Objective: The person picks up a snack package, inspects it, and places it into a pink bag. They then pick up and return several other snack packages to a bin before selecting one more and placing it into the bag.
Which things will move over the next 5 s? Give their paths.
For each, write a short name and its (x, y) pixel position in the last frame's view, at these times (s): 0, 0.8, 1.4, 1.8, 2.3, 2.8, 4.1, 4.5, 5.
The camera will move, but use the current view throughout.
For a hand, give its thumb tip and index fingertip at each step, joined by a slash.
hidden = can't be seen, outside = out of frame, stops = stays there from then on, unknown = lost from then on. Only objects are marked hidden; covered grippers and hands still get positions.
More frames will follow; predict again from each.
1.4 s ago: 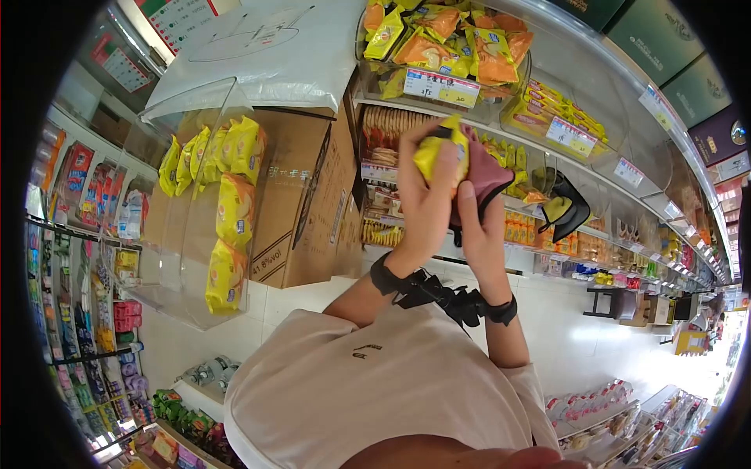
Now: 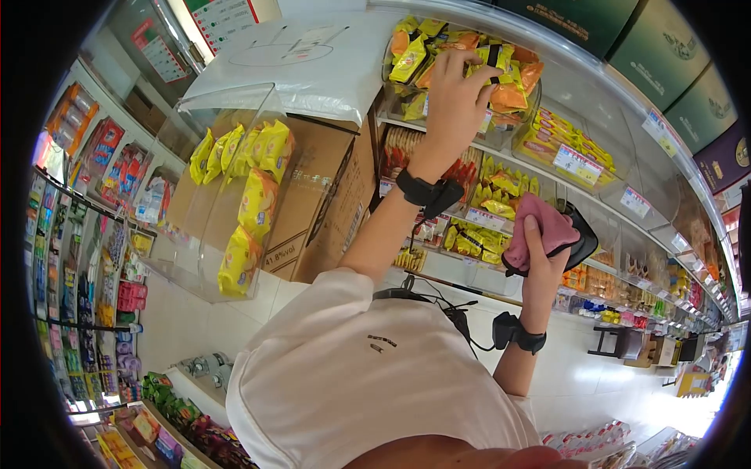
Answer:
pink cloth with black edging: (540, 232) (524, 258) (514, 355) (508, 364) (511, 339) (513, 371) (388, 349) (388, 345) (340, 389)
yellow snack packet: (499, 64) (488, 72) (464, 78) (466, 57) hidden hidden hidden hidden hidden
yellow snack packet: (239, 261) (239, 261) (239, 261) (239, 261) (239, 261) (239, 261) (245, 269) (234, 260) (272, 379)
left hand: (491, 87)/(495, 73) (486, 105)/(471, 70) (460, 105)/(452, 69) (453, 63)/(464, 41) (483, 47)/(476, 17) (496, 41)/(478, 17) (225, 263)/(230, 242) (220, 257)/(210, 226) (259, 404)/(222, 370)
right hand: (531, 220)/(541, 209) (532, 248)/(537, 237) (524, 353)/(531, 329) (518, 363)/(526, 338) (519, 339)/(532, 317) (523, 371)/(537, 348) (393, 355)/(397, 331) (392, 351)/(396, 327) (347, 427)/(347, 356)

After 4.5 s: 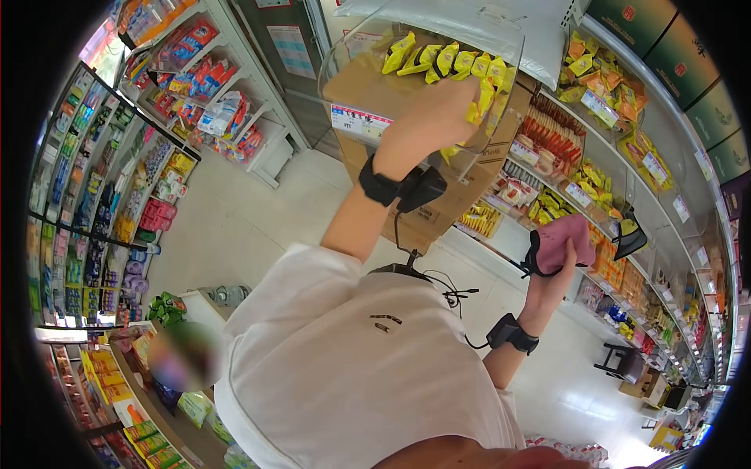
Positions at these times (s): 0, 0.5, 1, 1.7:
pink cloth with black edging: (562, 243) (613, 219) (604, 225) (592, 245)
yellow snack packet: (458, 138) (580, 207) (565, 218) (567, 232)
left hand: (471, 125)/(472, 97) (571, 226)/(590, 174) (574, 229)/(584, 189) (571, 221)/(588, 214)
right hand: (572, 243)/(566, 231) (627, 239)/(614, 200) (587, 225)/(591, 220) (591, 242)/(599, 229)

